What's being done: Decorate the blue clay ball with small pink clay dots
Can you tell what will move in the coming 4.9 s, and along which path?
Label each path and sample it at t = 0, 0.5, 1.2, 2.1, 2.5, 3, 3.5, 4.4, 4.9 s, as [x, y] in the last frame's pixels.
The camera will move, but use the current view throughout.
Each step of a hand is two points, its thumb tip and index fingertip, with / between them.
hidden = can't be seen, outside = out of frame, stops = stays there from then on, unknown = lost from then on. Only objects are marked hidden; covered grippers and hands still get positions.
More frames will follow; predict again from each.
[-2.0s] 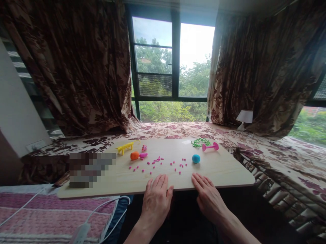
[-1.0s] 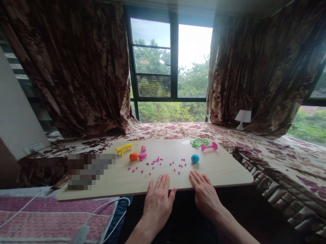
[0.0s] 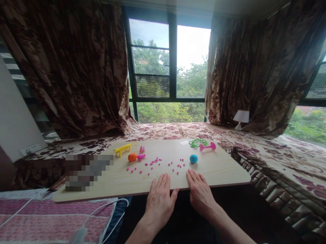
left hand: [177, 190]/[172, 176] [165, 185]/[166, 190] [160, 167]/[162, 165] [165, 167]/[167, 170] [150, 160]/[150, 160] [152, 160]/[151, 156] [162, 167]/[165, 164] [175, 182]/[178, 176] [179, 190]/[179, 177]
right hand: [194, 191]/[186, 173] [197, 184]/[191, 186] [176, 162]/[176, 158] [189, 170]/[185, 171] [190, 174]/[188, 177] [192, 177]/[188, 177] [189, 174]/[187, 178] [200, 185]/[189, 178] [197, 191]/[186, 174]

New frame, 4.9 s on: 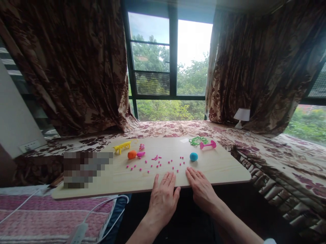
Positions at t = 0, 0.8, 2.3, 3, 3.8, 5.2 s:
left hand: [179, 188]/[179, 175] [179, 202]/[178, 183] [172, 186]/[170, 174] [155, 156]/[155, 158] [154, 154]/[153, 150] [170, 188]/[170, 179]
right hand: [197, 189]/[186, 172] [200, 201]/[188, 180] [198, 191]/[189, 172] [187, 157]/[183, 157] [165, 152]/[166, 150] [202, 190]/[190, 177]

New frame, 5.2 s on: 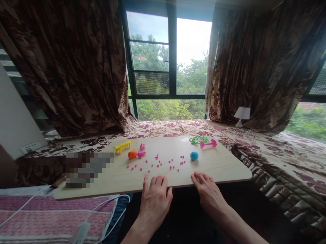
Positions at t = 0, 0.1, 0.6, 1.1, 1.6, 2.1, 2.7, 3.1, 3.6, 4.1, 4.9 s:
left hand: [170, 188]/[170, 179] [172, 185]/[172, 178] [173, 193]/[172, 180] [174, 195]/[173, 181] [173, 198]/[173, 180] [175, 199]/[176, 180] [173, 200]/[174, 181] [176, 199]/[176, 180] [176, 195]/[174, 178] [179, 194]/[177, 178] [172, 201]/[173, 183]
right hand: [202, 190]/[190, 176] [199, 190]/[188, 175] [197, 198]/[185, 180] [198, 198]/[186, 179] [199, 198]/[186, 179] [200, 197]/[186, 178] [199, 202]/[187, 182] [198, 195]/[186, 178] [198, 193]/[186, 177] [197, 192]/[186, 175] [206, 197]/[192, 178]

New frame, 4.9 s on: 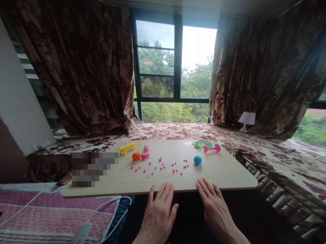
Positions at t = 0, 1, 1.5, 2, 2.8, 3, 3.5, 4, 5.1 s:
left hand: [176, 204]/[177, 186] [166, 167]/[166, 170] [152, 155]/[151, 151] unknown
right hand: [210, 202]/[196, 183] [180, 161]/[180, 157] [169, 156]/[169, 153] [162, 157]/[163, 153] [199, 179]/[196, 181] [201, 181]/[198, 186] [205, 198]/[194, 183] [212, 205]/[197, 184] [209, 204]/[195, 184]

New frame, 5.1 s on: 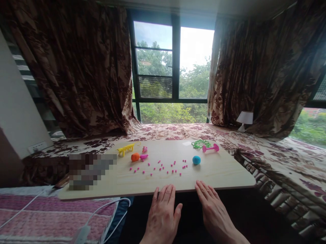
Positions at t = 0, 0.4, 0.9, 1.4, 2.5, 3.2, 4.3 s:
left hand: [178, 204]/[178, 187] [178, 206]/[179, 187] [179, 203]/[178, 185] [181, 197]/[178, 181] [145, 192]/[146, 182] [148, 196]/[143, 182] [151, 197]/[149, 182]
right hand: [208, 204]/[194, 185] [206, 201]/[193, 182] [207, 198]/[195, 180] [205, 196]/[194, 178] [209, 199]/[196, 181] [211, 196]/[198, 179] [209, 195]/[194, 179]

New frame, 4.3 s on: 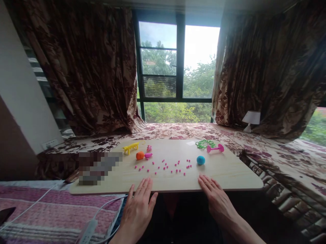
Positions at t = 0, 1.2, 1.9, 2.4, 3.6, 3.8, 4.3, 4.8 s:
small pink clay dot: [153, 163] hidden hidden hidden [177, 181] [176, 180] hidden hidden
small pink clay dot: [184, 174] [184, 174] [184, 174] [184, 174] [181, 179] [178, 179] hidden hidden
left hand: [156, 194]/[154, 179] [152, 160]/[152, 159] [148, 163]/[150, 162] [154, 171]/[156, 171] [177, 180]/[178, 179] [177, 181]/[178, 179] [177, 181]/[178, 182] [174, 181]/[174, 182]
right hand: [214, 194]/[199, 178] [167, 160]/[167, 156] [189, 162]/[184, 163] [197, 176]/[193, 176] [183, 178]/[181, 177] [181, 180]/[179, 178] [181, 184]/[178, 185] [186, 178]/[183, 181]

